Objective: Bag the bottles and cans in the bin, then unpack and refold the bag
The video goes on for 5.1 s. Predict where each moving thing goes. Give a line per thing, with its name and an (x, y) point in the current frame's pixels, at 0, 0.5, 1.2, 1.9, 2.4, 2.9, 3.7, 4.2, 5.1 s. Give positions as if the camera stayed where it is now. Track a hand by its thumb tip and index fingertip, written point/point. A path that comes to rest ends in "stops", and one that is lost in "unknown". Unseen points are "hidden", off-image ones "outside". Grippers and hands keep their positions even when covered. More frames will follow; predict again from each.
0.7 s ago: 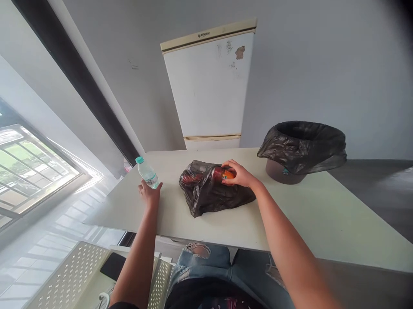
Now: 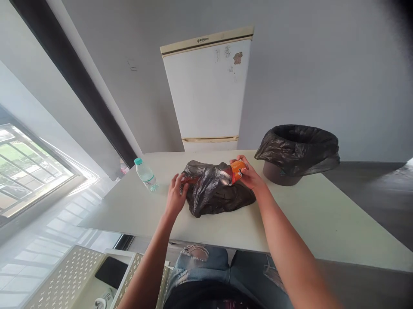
orange soda can: (237, 171) (259, 179) (198, 182) (166, 182) stops
orange soda can: hidden hidden hidden hidden hidden (208, 181) (208, 181) (216, 183) (224, 178)
black plastic bag: (215, 191) (221, 189) (222, 196) (222, 196) (221, 195) (222, 195) (223, 190) (221, 188) (223, 192)
left hand: (185, 184)/(184, 175) (207, 189)/(209, 180) (204, 194)/(193, 179) (174, 187)/(165, 184) (171, 186)/(160, 182) (195, 195)/(196, 196) (210, 191)/(214, 188) (196, 189)/(198, 188) (194, 191)/(195, 189)
right hand: (240, 170)/(238, 161) (260, 166)/(247, 152) (223, 186)/(210, 168) (211, 186)/(203, 180) (221, 183)/(218, 190) (234, 177)/(234, 190) (243, 182)/(250, 193) (214, 187)/(215, 184) (220, 184)/(221, 182)

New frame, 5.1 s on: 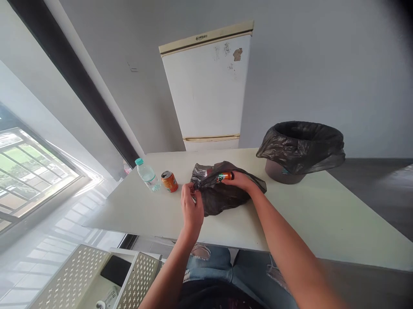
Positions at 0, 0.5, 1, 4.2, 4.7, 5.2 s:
orange soda can: (226, 177) (245, 191) (237, 196) (164, 198) stops
black plastic bag: (224, 191) (220, 194) (213, 184) (224, 189) (223, 191) (222, 187)
left hand: (195, 190)/(196, 188) (202, 194)/(199, 179) (241, 206)/(229, 199) (205, 195)/(207, 193) (205, 194)/(202, 188) (202, 196)/(202, 190)
right hand: (222, 182)/(223, 180) (245, 175)/(230, 186) (250, 186)/(220, 173) unknown

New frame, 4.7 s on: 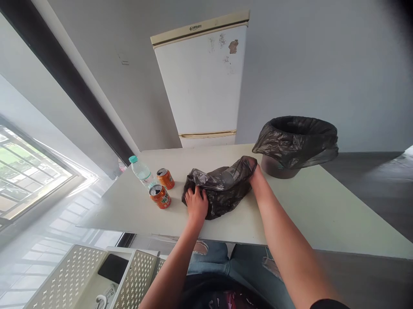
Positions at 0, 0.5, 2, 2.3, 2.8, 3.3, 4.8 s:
clear plastic bottle with teal cap: hidden hidden (201, 226) (134, 235) (114, 195) (127, 190) (130, 191)
black plastic bag: (219, 187) (219, 184) (219, 189) (214, 195) (223, 197) (224, 198) (236, 223)
left hand: (202, 191)/(198, 185) (198, 193)/(199, 187) (214, 215)/(205, 197) (183, 229)/(165, 204) (136, 198)/(119, 201) (144, 197)/(128, 194) (190, 211)/(195, 199)

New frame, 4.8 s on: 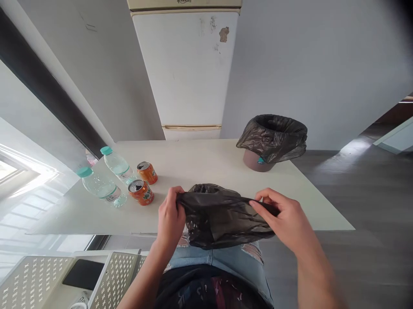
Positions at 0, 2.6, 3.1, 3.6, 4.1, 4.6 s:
black plastic bag: (223, 216) (229, 221) (225, 212) (245, 200) (207, 213) (239, 195)
left hand: (176, 207)/(182, 194) (237, 250)/(206, 192) (204, 213)/(213, 206) (203, 216)/(205, 188) (228, 211)/(239, 206) (201, 196)/(205, 195)
right hand: (252, 208)/(256, 209) (251, 206)/(249, 206) (284, 183)/(289, 183) (302, 180)/(304, 180) (248, 202)/(249, 205) (300, 181)/(299, 181)

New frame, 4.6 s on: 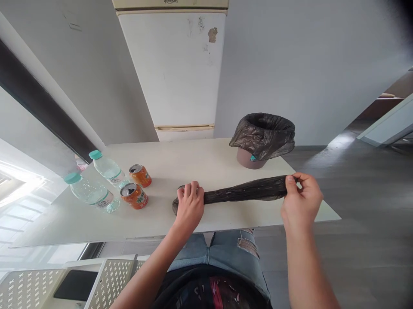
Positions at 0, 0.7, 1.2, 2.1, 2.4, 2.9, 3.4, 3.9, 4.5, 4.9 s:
black plastic bag: (232, 192) (239, 198) (233, 194) (228, 199) (214, 199) (212, 206) (208, 188) (217, 198) (210, 198) (208, 201)
left hand: (196, 196)/(200, 194) (208, 193)/(206, 187) (226, 197)/(231, 196) (195, 202)/(202, 202) (190, 208)/(199, 198) (196, 207)/(205, 197) (184, 200)/(192, 186) (219, 213)/(216, 186) (205, 203)/(207, 199) (208, 210)/(201, 192)
right hand: (288, 176)/(288, 176) (277, 185)/(283, 184) (298, 182)/(277, 178) (244, 181)/(248, 187) (233, 198)/(229, 196) (226, 199)/(221, 196) (232, 198)/(221, 192) (232, 203)/(229, 201) (215, 204)/(209, 192) (216, 200)/(212, 197)

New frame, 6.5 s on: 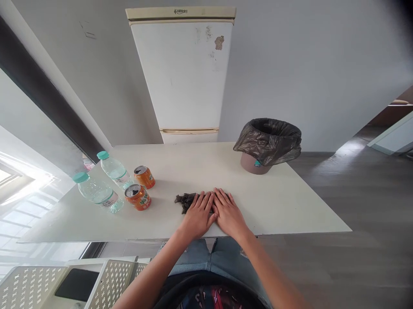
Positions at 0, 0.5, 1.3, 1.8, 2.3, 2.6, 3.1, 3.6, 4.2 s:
black plastic bag: (197, 203) (202, 202) (204, 206) (205, 200) (204, 204) (199, 204) (192, 207) (191, 211) (188, 214)
left hand: (216, 214)/(214, 195) (194, 207)/(194, 192) (192, 212)/(193, 198) (189, 211)/(190, 206) (199, 225)/(209, 211) (196, 217)/(202, 212) (191, 217)/(196, 204) (191, 214)/(192, 216) (183, 211)/(191, 212)
right hand: (215, 205)/(211, 193) (214, 205)/(211, 193) (218, 201)/(227, 204) (205, 199)/(203, 192) (205, 195)/(203, 190) (209, 204)/(199, 193) (195, 212)/(187, 197) (193, 218)/(187, 200) (187, 214)/(181, 198)

